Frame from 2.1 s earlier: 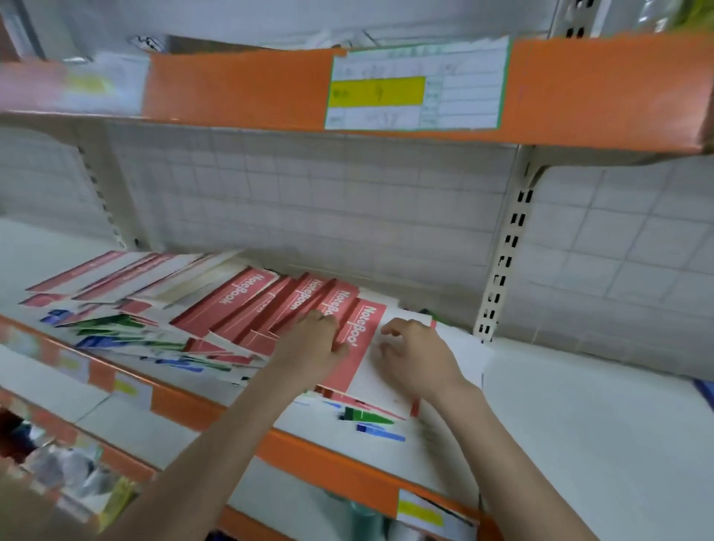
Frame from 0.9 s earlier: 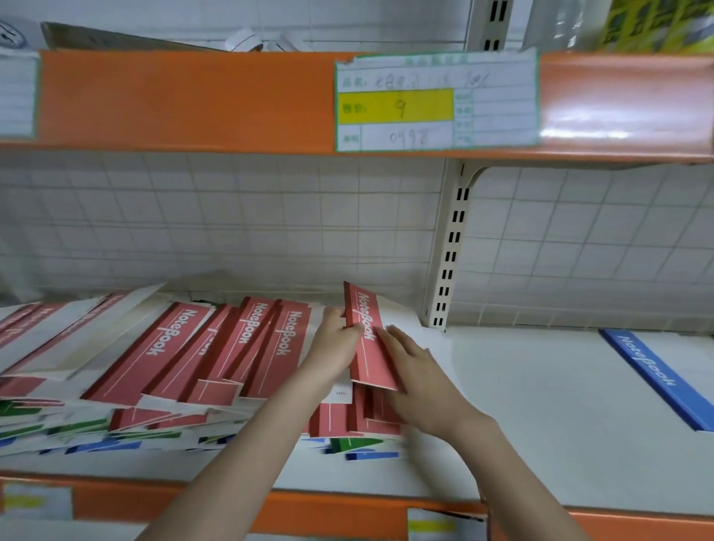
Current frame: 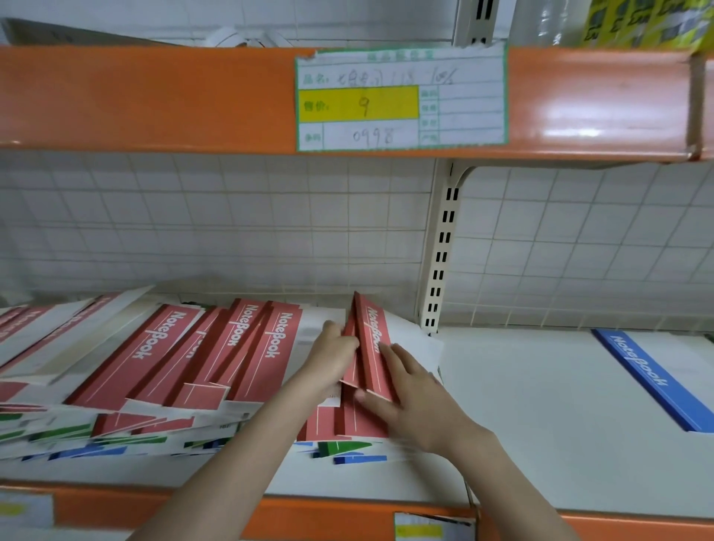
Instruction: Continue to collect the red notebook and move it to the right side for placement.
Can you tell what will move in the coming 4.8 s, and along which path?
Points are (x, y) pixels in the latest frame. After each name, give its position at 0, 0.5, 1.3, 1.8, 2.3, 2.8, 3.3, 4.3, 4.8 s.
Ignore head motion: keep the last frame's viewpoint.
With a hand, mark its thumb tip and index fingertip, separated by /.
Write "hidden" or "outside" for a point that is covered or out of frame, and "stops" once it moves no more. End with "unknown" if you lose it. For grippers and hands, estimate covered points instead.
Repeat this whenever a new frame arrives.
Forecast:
bunch of red and white notebooks: (396, 351) (402, 339) (384, 367) (369, 305) (361, 328) (388, 357) (565, 415) outside outside
left hand: (351, 339)/(351, 332) (364, 361)/(345, 336) (365, 341)/(343, 331) (338, 304)/(331, 274) (348, 329)/(342, 312) (342, 316)/(354, 326) (517, 357)/(522, 368) outside outside
right hand: (355, 390)/(379, 336) (390, 359)/(382, 324) (332, 398)/(353, 349) (396, 322)/(394, 309) (378, 325)/(374, 325) (424, 339)/(434, 362) (626, 409)/(621, 436) outside outside

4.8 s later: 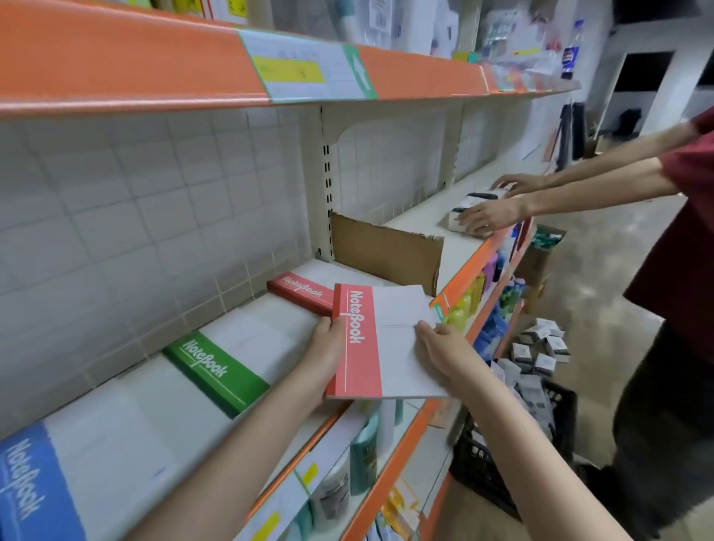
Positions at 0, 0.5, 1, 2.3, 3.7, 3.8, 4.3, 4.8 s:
bunch of red and white notebooks: (385, 340) (370, 291) (358, 271) (340, 276) (346, 270) stops
left hand: (345, 313)/(349, 316) (328, 284)/(328, 289) (308, 285)/(322, 289) (297, 293)/(300, 293) (356, 317)/(326, 299) (355, 319)/(322, 302) (358, 308)/(318, 302) (266, 344)/(244, 350)
right hand: (419, 318)/(418, 336) (385, 273)/(388, 289) (356, 257)/(369, 265) (339, 264)/(341, 264) (362, 312)/(333, 256) (362, 312)/(333, 256) (352, 303)/(329, 254) (273, 339)/(253, 335)

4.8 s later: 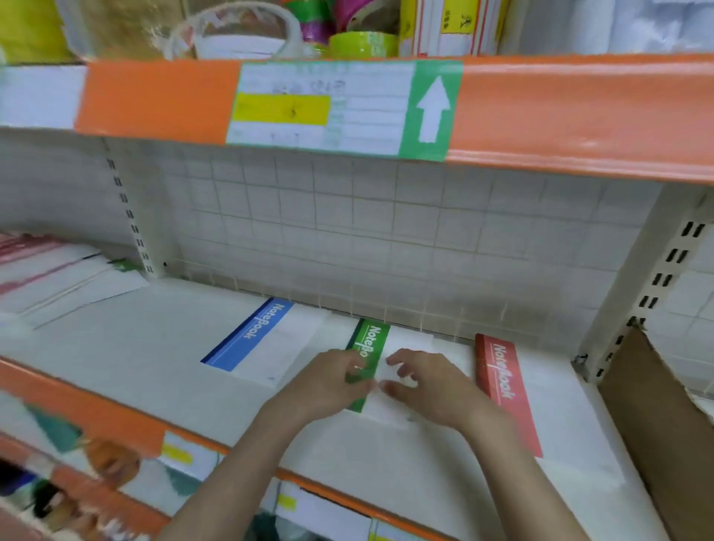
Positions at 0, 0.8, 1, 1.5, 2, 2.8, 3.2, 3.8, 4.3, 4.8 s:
bunch of red and white notebooks: hidden (14, 260) (14, 260) (14, 260) (14, 260) (7, 262) (10, 264) (10, 264) (28, 270) (27, 274)
left hand: (377, 377)/(369, 366) (33, 375)/(44, 363) outside outside outside outside/(18, 263) outside/(7, 254) outside outside/(16, 238) (0, 279)/(4, 260)
right hand: (380, 379)/(382, 361) (79, 360)/(89, 345) (16, 366)/(30, 347) outside outside outside/(39, 266) outside/(37, 268) outside/(33, 266) outside/(9, 248) outside/(21, 251)

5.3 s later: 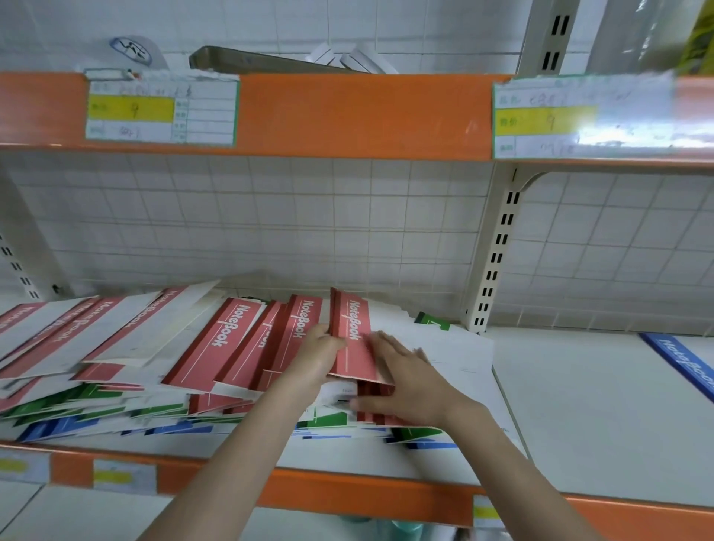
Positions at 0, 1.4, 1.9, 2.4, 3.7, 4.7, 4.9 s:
bunch of red and white notebooks: (385, 344) (389, 356) (387, 355) (385, 343) (381, 301) (373, 327) (373, 348)
left hand: (345, 340)/(343, 329) (357, 339)/(351, 336) (309, 339)/(310, 325) (299, 337)/(293, 328) (346, 289)/(348, 278) (347, 311)/(348, 304) (343, 322)/(352, 335)
right hand: (345, 399)/(367, 327) (362, 342)/(360, 331) (366, 428)/(394, 372) (412, 339)/(417, 358) (403, 303)/(406, 301) (398, 312)/(419, 341) (399, 326)/(407, 350)

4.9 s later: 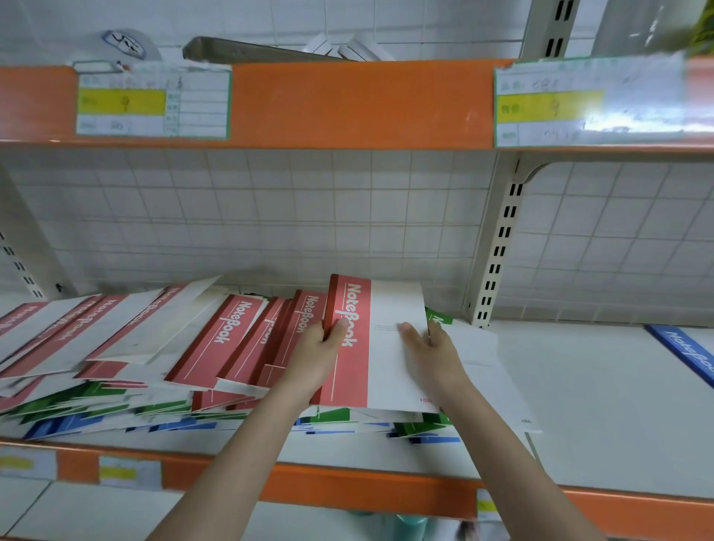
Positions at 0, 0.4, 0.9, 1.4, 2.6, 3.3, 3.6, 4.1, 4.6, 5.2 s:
bunch of red and white notebooks: (376, 344) (401, 358) (560, 404) outside outside outside outside outside outside outside
left hand: (345, 317)/(354, 330) (360, 321)/(372, 336) (513, 350)/(525, 371) outside outside outside outside outside outside outside
right hand: (402, 321)/(410, 345) (447, 339)/(443, 360) (632, 396)/(608, 407) outside outside outside outside outside outside outside

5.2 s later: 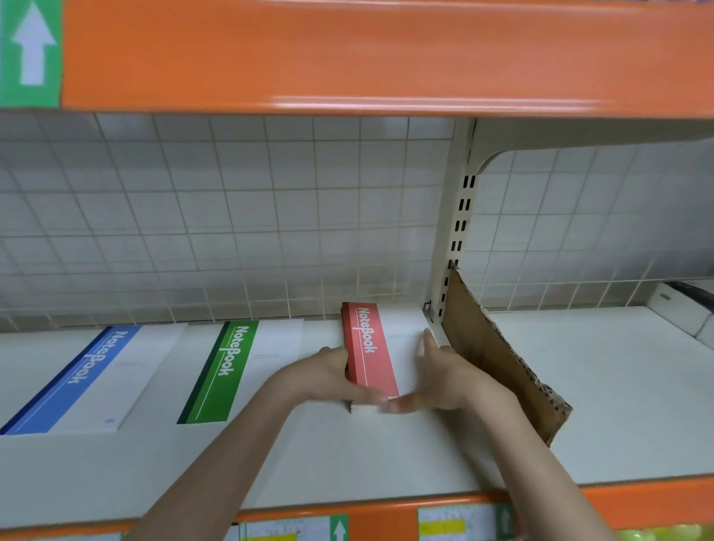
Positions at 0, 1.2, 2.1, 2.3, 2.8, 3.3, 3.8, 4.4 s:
left hand: (387, 399)/(383, 378) (383, 411)/(369, 360) (202, 371)/(190, 354) (79, 403)/(77, 366) outside outside outside outside
right hand: (383, 406)/(427, 324) (401, 408)/(430, 357) (229, 370)/(250, 336) (106, 400)/(136, 353) outside outside outside outside

